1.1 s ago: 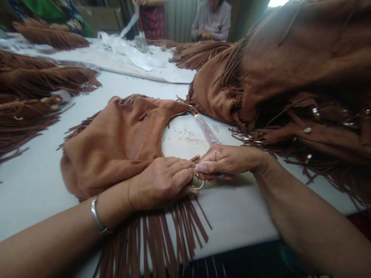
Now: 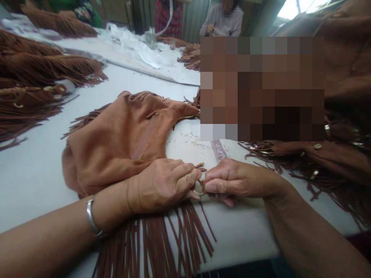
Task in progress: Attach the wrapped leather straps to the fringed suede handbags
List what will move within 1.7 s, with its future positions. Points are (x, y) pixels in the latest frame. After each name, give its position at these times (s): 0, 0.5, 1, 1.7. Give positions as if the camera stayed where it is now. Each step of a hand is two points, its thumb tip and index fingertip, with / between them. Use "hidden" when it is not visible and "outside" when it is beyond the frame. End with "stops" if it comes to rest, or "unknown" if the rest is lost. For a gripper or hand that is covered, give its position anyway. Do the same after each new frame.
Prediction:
plastic-wrapped leather strap: (219, 149) (214, 144) (214, 139) (224, 152)
left hand: (199, 196)/(202, 175) (198, 197)/(202, 178) (197, 185)/(195, 167) (204, 191)/(195, 179)
right hand: (205, 188)/(218, 200) (207, 196)/(220, 206) (199, 178)/(209, 191) (206, 185)/(219, 197)

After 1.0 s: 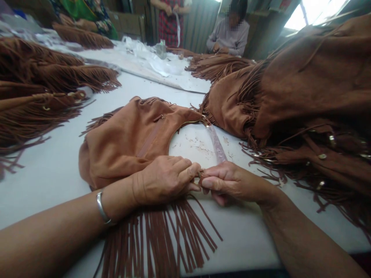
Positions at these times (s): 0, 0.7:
plastic-wrapped leather strap: (217, 145) (226, 157)
left hand: (199, 188)/(198, 171) (206, 194)/(198, 183)
right hand: (202, 181)/(211, 195) (209, 189)/(221, 201)

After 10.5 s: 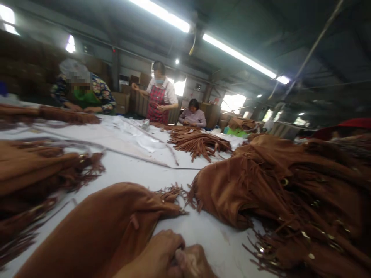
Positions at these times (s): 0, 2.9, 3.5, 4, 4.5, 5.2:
brown fringed suede handbag: (101, 232) outside stops
bundle of plastic-wrapped straps: hidden outside outside outside (230, 272) (229, 272)
black tie band: hidden (206, 248) (200, 241) (195, 227) (194, 203) (196, 205)
left hand: (182, 266)/(183, 257) outside outside (180, 252)/(165, 252) (207, 249)/(205, 222) (242, 276)/(230, 236)

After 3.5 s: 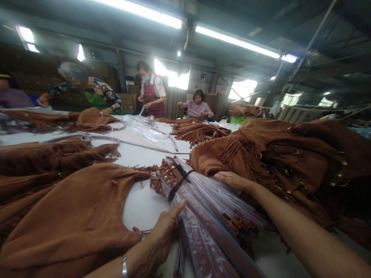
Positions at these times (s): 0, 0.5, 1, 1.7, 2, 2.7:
bundle of plastic-wrapped straps: (203, 212) (199, 203) (192, 192) (194, 195) (199, 195) (203, 197)
black tie band: (180, 183) (180, 180) (180, 166) (181, 167) (180, 168) (192, 173)
left hand: (185, 198)/(190, 211) (168, 189)/(161, 193) (181, 184)/(180, 169) (203, 199)/(201, 182) (204, 199)/(202, 184) (199, 197)/(200, 186)
right hand: (215, 178)/(213, 181) (200, 168)/(198, 172) (179, 162)/(182, 165) (177, 152)/(179, 154) (179, 137)/(180, 141) (201, 165)/(203, 165)

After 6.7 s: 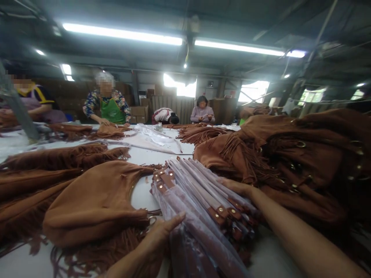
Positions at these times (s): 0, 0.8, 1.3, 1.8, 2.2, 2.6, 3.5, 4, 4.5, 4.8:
brown fringed suede handbag: (96, 202) (96, 202) (96, 202) (109, 203) (114, 204) (89, 209) (88, 217) (52, 219) (52, 219) (78, 214)
bundle of plastic-wrapped straps: (200, 205) (197, 196) (191, 177) (177, 171) (186, 172) (189, 174) (180, 176) (183, 170) stops
plastic-wrapped leather strap: hidden hidden hidden hidden hidden hidden hidden (155, 214) (158, 210) (151, 188)
left hand: (186, 210)/(185, 216) (188, 186)/(189, 188) (177, 163)/(177, 166) (155, 156)/(152, 160) (143, 164)/(140, 162) (129, 171)/(126, 170) (133, 173)/(133, 168) (144, 186)/(148, 195) (152, 199)/(155, 203) (130, 168)/(126, 171)
right hand: (215, 179)/(210, 180) (201, 183)/(195, 177) (196, 165)/(194, 161) (148, 177)/(146, 171) (156, 179)/(155, 180) (165, 176)/(162, 175) (158, 160)/(155, 147) (159, 223)/(138, 217) (130, 184)/(133, 188) (151, 194)/(153, 196)

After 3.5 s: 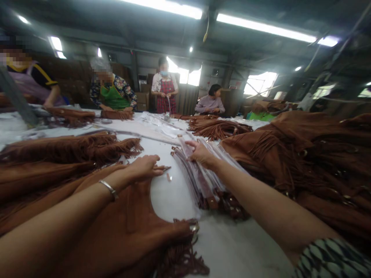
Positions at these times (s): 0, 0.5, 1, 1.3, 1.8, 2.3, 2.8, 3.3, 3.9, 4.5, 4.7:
brown fringed suede handbag: (119, 224) (96, 256) (96, 256) (118, 232) (126, 207) (124, 228) (111, 266) (104, 243) (107, 247) (113, 246) (114, 240)
bundle of plastic-wrapped straps: (210, 176) (215, 170) stops
plastic-wrapped leather strap: hidden (239, 250) (221, 231) (185, 191) (178, 194) (200, 209) (234, 218) (210, 212) (217, 222) (227, 224) (226, 226)
left hand: (162, 173)/(159, 165) (214, 207)/(212, 215) (212, 217)/(210, 220) (163, 169)/(157, 171) (166, 172)/(163, 168) (175, 176)/(170, 175) (193, 207)/(190, 195) (191, 206)/(187, 194) (194, 202)/(190, 191) (195, 208)/(194, 195) (195, 209)/(194, 195)
right hand: (189, 158)/(183, 142) (249, 265)/(219, 256) (184, 198)/(181, 199) (188, 199)/(187, 201) (177, 216)/(179, 199) (186, 203)/(182, 207) (209, 182)/(205, 190) (191, 194)/(191, 200) (194, 191)/(196, 197) (203, 186)/(201, 200) (202, 188)/(201, 203)

